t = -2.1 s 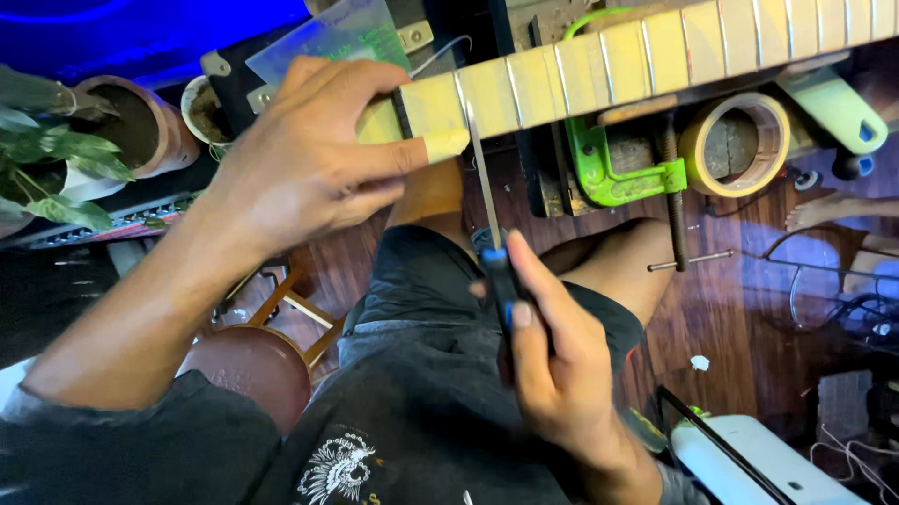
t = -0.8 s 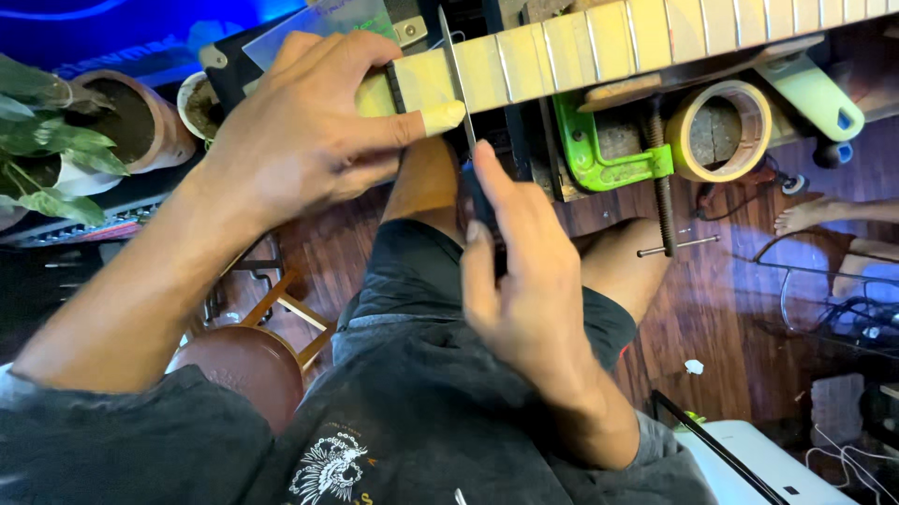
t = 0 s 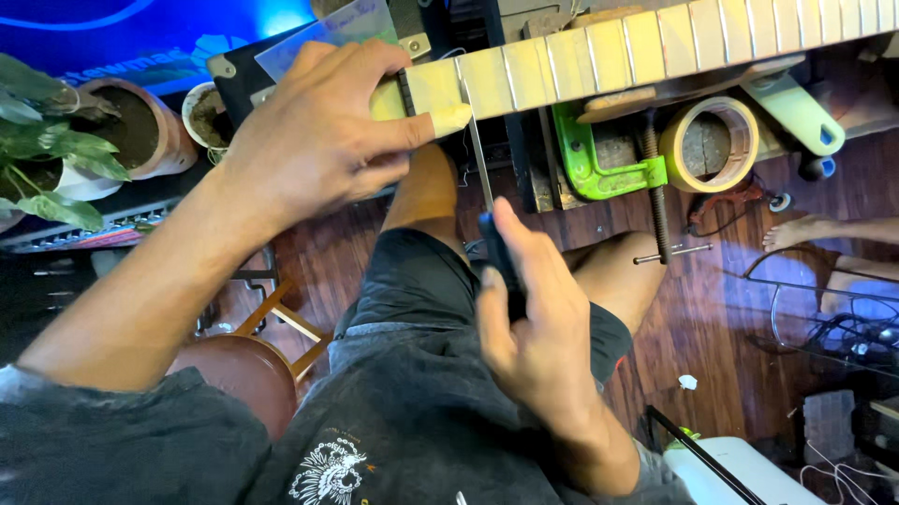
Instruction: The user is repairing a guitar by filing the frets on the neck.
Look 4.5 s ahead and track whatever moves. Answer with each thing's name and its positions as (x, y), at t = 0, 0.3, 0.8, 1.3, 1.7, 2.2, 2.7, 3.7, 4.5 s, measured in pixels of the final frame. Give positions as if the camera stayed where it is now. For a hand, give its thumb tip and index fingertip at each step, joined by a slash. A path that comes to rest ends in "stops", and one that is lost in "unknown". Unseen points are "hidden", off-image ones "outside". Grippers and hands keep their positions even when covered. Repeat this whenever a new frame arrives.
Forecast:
fret file with black and blue handle: (489, 203) (491, 210) (508, 189) (490, 216) (479, 173) (490, 210) (488, 195) (486, 196) (489, 207)
left hand: (404, 160)/(432, 119) (403, 159)/(430, 125) (407, 138)/(412, 126) (405, 142)/(427, 118) (409, 151)/(428, 116) stops
right hand: (496, 262)/(504, 198) (497, 279)/(508, 212) (510, 256)/(521, 192) (493, 291)/(501, 231) (483, 251)/(495, 178) (490, 288)/(496, 214) (477, 284)/(484, 193) (480, 292)/(487, 204) (483, 290)/(493, 209)

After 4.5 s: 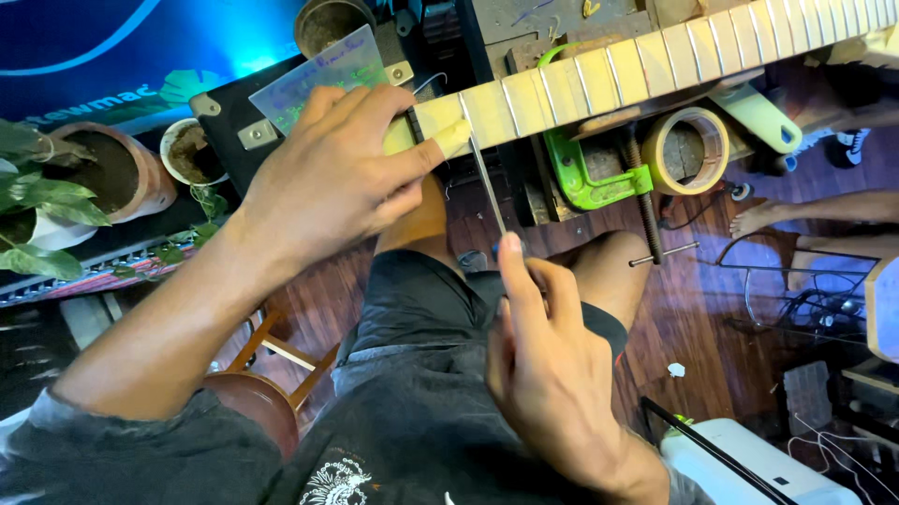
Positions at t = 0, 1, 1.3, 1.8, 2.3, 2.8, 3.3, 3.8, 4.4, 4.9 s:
fret file with black and blue handle: (501, 227) (481, 167) (493, 215) (513, 250) (509, 248) (496, 219) (498, 227) (484, 169) (506, 236) (508, 223)
right hand: (501, 307)/(507, 229) (482, 265)/(490, 193) (499, 294)/(506, 229) (520, 316)/(527, 263) (515, 313)/(522, 259) (505, 283)/(511, 217) (504, 306)/(513, 238) (494, 262)/(504, 185) (520, 294)/(525, 234) (531, 290)/(536, 229)

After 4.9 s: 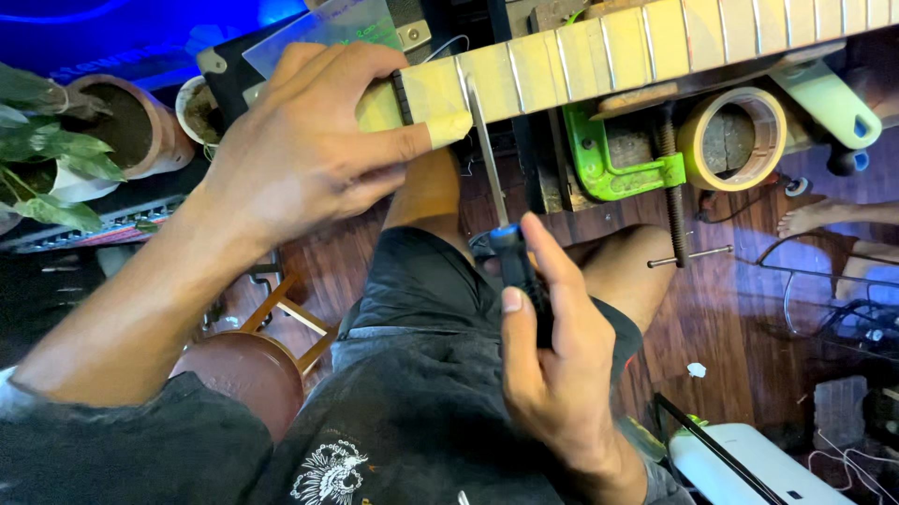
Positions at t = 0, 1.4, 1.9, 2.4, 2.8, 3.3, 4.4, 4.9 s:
fret file with black and blue handle: (503, 217) (476, 139) (480, 136) (499, 169) (478, 134) (503, 180) (490, 221) (495, 232)
left hand: (404, 169)/(424, 134) (404, 157)/(419, 128) (407, 150)/(419, 124) (405, 149)/(416, 130) (416, 172)/(422, 150) (407, 163)/(411, 149) (409, 156)/(423, 145) (406, 160)/(430, 133)
right hand: (521, 295)/(534, 226) (499, 224)/(504, 146) (512, 218)/(512, 145) (528, 235)/(525, 166) (503, 222)/(505, 148) (520, 246)/(525, 178) (491, 306)/(494, 242) (493, 327)/(494, 244)

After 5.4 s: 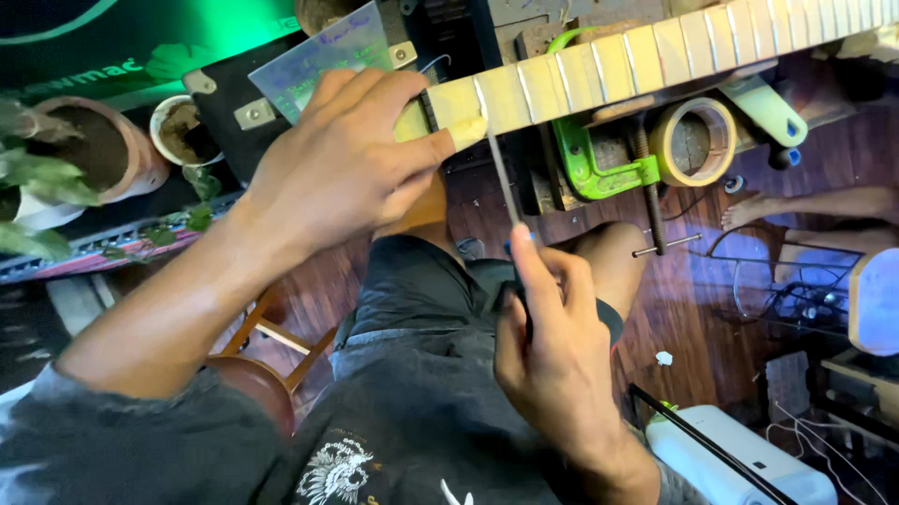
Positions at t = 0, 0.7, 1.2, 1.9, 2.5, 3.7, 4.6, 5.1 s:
fret file with black and blue handle: (514, 217) (497, 138) (576, 190) (554, 143) (555, 134) (564, 136) (505, 162) (557, 87)
strip of yellow masking tape: (454, 101) (454, 101) (454, 101) (454, 101) (463, 108) (473, 119) (468, 117) (488, 114)
left hand: (432, 163)/(448, 140) (440, 162)/(448, 136) (439, 157)/(449, 102) (440, 154)/(435, 100) (451, 160)/(446, 101) (437, 134)/(450, 91) (449, 145)/(448, 83) (459, 141)/(432, 41)
right hand: (518, 296)/(525, 221) (495, 248)/(507, 158) (494, 204)/(503, 190) (481, 144)/(489, 160) (481, 143)/(483, 157) (487, 154)/(490, 163) (493, 137)/(489, 134) unknown

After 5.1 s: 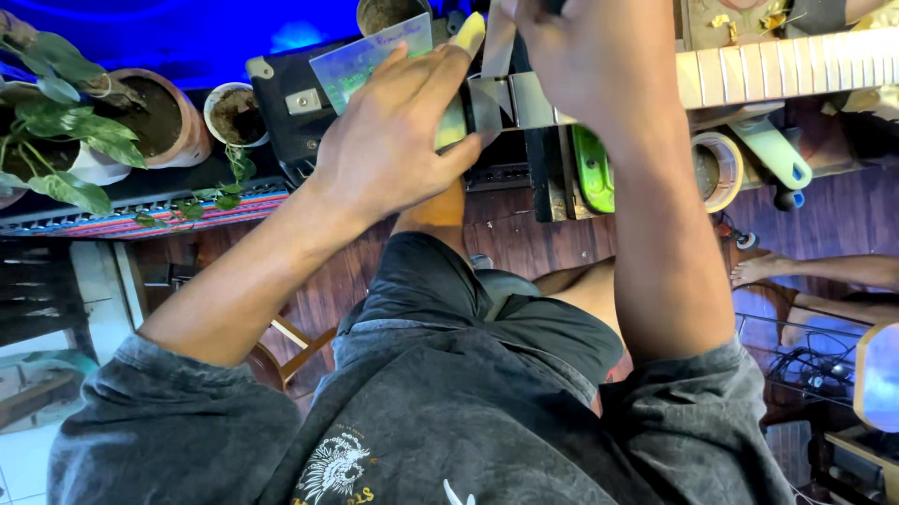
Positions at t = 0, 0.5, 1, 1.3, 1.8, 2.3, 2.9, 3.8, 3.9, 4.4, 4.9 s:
fret file with black and blue handle: (575, 90) (648, 0) (572, 191) (636, 170) (584, 162) (594, 142) (598, 143) (600, 147) (600, 147) (593, 151) (580, 190)
strip of yellow masking tape: (513, 103) (534, 98) (560, 93) (523, 169) (488, 168) (494, 115) (492, 115) (492, 116) (491, 117) (489, 115) hidden
left hand: (483, 138)/(470, 45) (482, 93)/(485, 75) (537, 143)/(510, 68) (499, 153)/(516, 90) (484, 127)/(505, 87) (502, 59)/(508, 37) (508, 54)/(476, 64) stops

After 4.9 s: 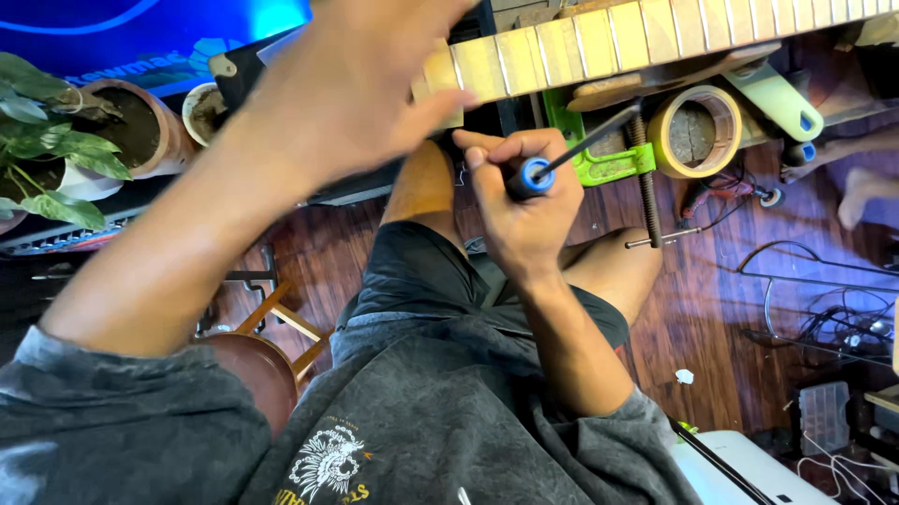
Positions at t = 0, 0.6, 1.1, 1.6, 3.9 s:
fret file with black and blue handle: (546, 168) (624, 241) (661, 279) (661, 285) (602, 293)
right hand: (480, 148)/(499, 156) (552, 235)/(563, 237) (582, 271)/(598, 274) (582, 277)/(598, 280) (530, 290)/(536, 284)

